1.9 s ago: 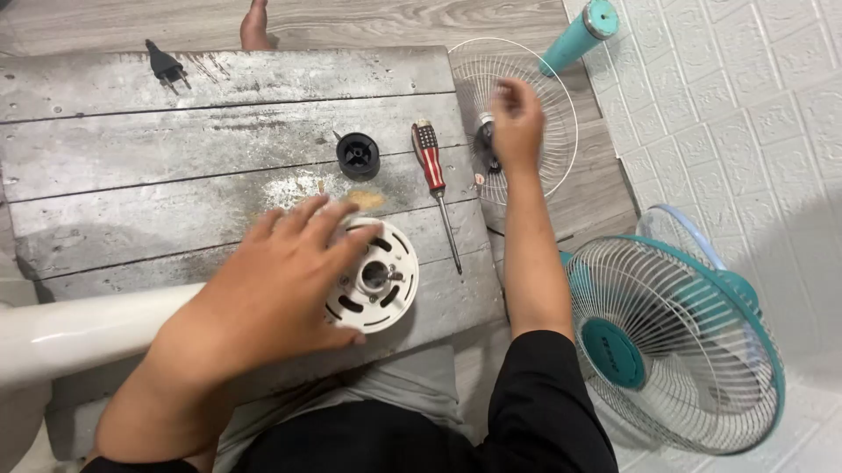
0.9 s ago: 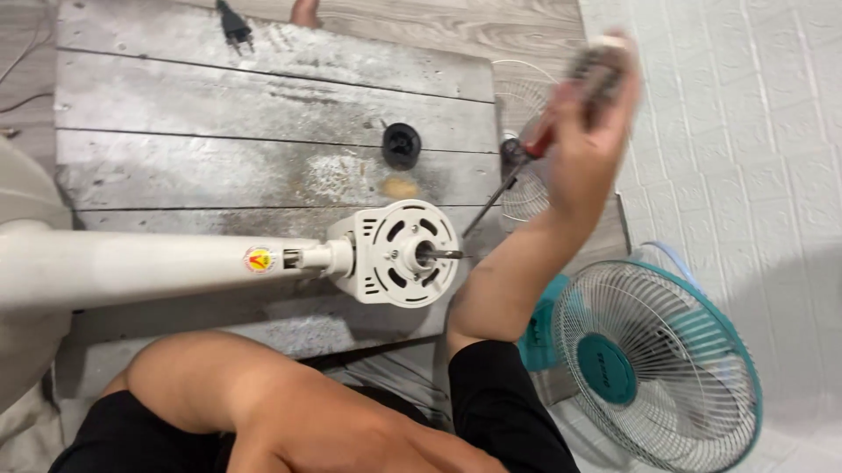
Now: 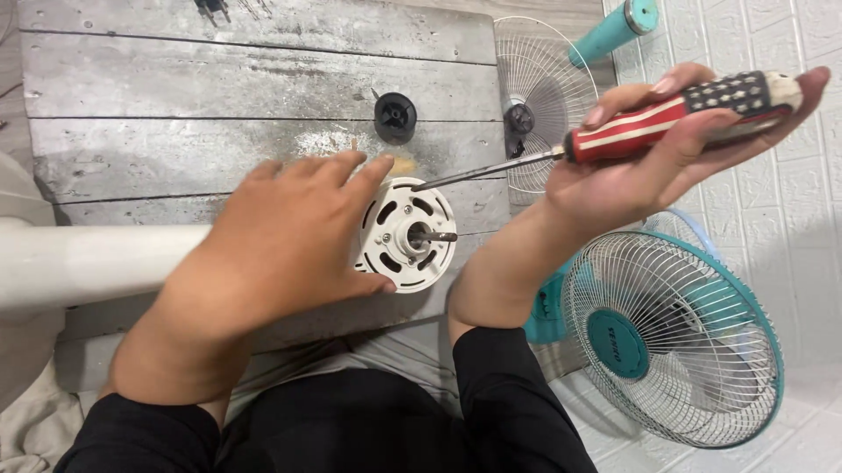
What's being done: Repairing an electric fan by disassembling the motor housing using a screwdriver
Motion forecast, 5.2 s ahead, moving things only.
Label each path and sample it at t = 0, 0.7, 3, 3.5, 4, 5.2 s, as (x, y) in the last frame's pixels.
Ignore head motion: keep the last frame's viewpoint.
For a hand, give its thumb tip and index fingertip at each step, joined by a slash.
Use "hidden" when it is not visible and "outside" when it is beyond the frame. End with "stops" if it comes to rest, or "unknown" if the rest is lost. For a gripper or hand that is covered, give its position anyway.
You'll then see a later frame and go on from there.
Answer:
screwdriver with American flag handle: (585, 145) (563, 155) hidden hidden (570, 161) (562, 199)
left hand: (385, 289)/(388, 147) (378, 297)/(392, 162) (413, 287)/(414, 179) (418, 275)/(412, 211) (412, 285)/(404, 213) (390, 291)/(391, 205)
right hand: (706, 118)/(797, 72) (697, 171)/(796, 106) unknown

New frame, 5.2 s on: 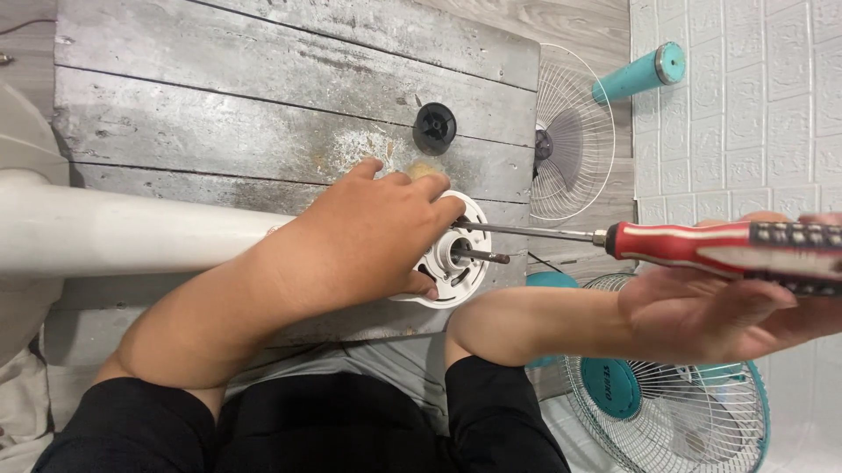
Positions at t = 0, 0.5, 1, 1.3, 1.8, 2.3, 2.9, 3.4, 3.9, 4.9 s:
screwdriver with American flag handle: (629, 240) (630, 241) (636, 254) (635, 268) (635, 253) (635, 248) (634, 259) (637, 243) (637, 248) (638, 255)
right hand: (771, 301)/outside (800, 314)/outside (800, 328)/outside (814, 305)/(818, 297) (805, 332)/outside (772, 303)/outside (789, 323)/outside (760, 265)/outside (789, 316)/outside (760, 297)/outside

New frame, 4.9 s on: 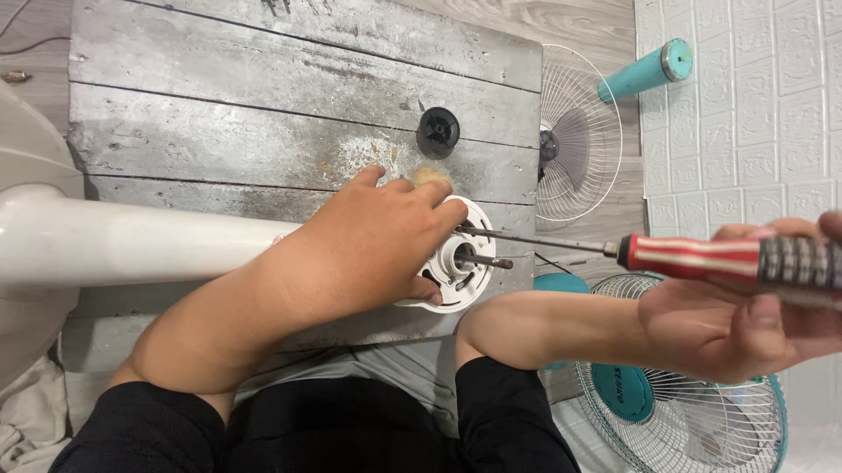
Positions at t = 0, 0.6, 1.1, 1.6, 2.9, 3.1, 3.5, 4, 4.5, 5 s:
screwdriver with American flag handle: (638, 252) (636, 248) (636, 253) (638, 250) (637, 256) (636, 253) (631, 252) (624, 264) stops
right hand: (764, 291)/outside (768, 304)/outside (799, 316)/outside (777, 311)/outside (769, 303)/outside (760, 300)/outside (740, 289)/outside (716, 296)/outside (722, 308)/outside (735, 319)/outside

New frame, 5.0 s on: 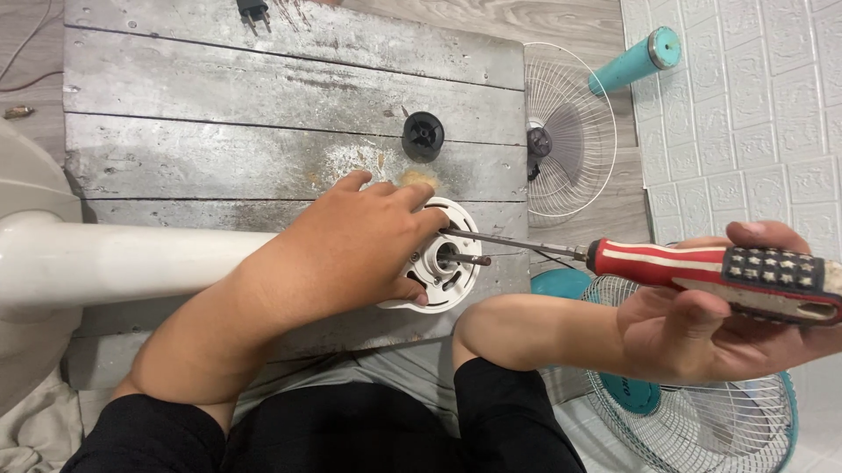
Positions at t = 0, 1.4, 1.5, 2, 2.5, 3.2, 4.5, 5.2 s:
screwdriver with American flag handle: (609, 258) (670, 277) (669, 276) (663, 258) (650, 219) (617, 205) (611, 209) (594, 234)
left hand: (414, 306)/(426, 222) (408, 230)/(406, 230) (412, 230)/(415, 226) (419, 222)/(429, 203) (412, 274)/(423, 206) (408, 279)/(407, 220) (413, 283)/(420, 215) (410, 281)/(418, 217)
right hand: (717, 301)/outside (805, 328)/outside (814, 331)/outside (825, 307)/outside (811, 245)/outside (754, 208)/outside (745, 272)/outside (744, 276)/outside

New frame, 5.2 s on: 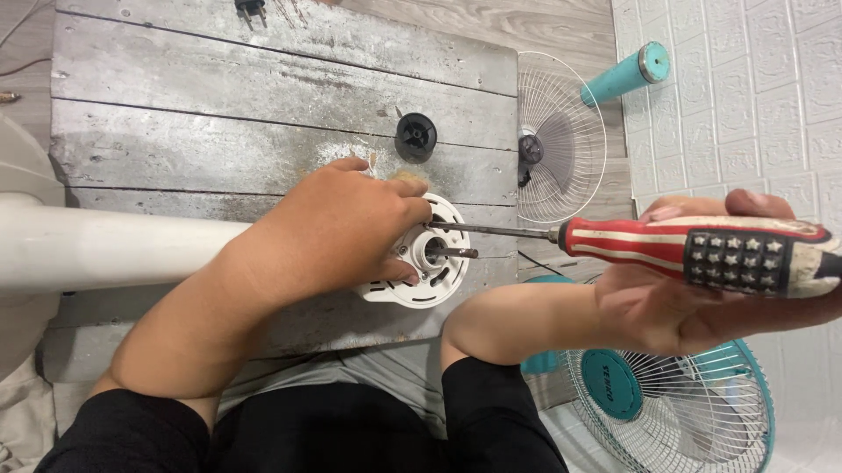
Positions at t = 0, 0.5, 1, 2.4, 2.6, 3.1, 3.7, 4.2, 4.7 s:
screwdriver with American flag handle: (581, 238) (598, 238) (595, 253) (633, 258) (647, 260) (647, 266) (615, 257) (513, 203) (492, 199)
small metal screw: (429, 223) (428, 227) (429, 229) (435, 223) hidden hidden hidden (447, 201) (442, 202)
left hand: (400, 281)/(410, 217) (404, 283)/(418, 218) (402, 280)/(409, 220) (418, 241)/(413, 222) (417, 235)/(419, 220) (409, 240)/(411, 231) (421, 202)/(430, 191) (433, 196)/(432, 186) (437, 200)/(436, 187)
right hand: (725, 282)/outside (755, 292)/(840, 234) (744, 304)/(827, 241) (774, 299)/outside (788, 302)/outside (792, 310)/outside (643, 210)/(704, 209) (453, 211)/(465, 167) (444, 214)/(445, 186)

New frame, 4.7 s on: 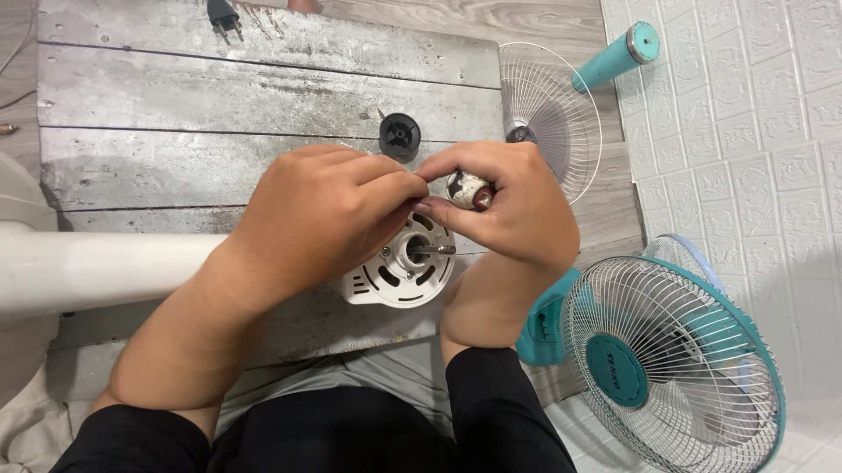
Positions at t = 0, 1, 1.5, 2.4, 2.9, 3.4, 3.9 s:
screwdriver with American flag handle: (468, 192) (431, 106) (479, 85) (579, 276) (552, 277) stops
small metal screw: (418, 198) (406, 126) hidden hidden hidden hidden hidden
left hand: (412, 197)/(410, 184) (386, 215)/(376, 203) (386, 284)/(388, 195) (372, 316)/(403, 184) (372, 317)/(405, 189) (386, 291)/(415, 171) (339, 413)/(378, 449)
right hand: (422, 211)/(419, 182) (414, 131)/(408, 104) (438, 82)/(456, 50) (819, 345)/(826, 285) (797, 371)/(784, 315) (798, 377)/(781, 322) (798, 369)/(782, 313)

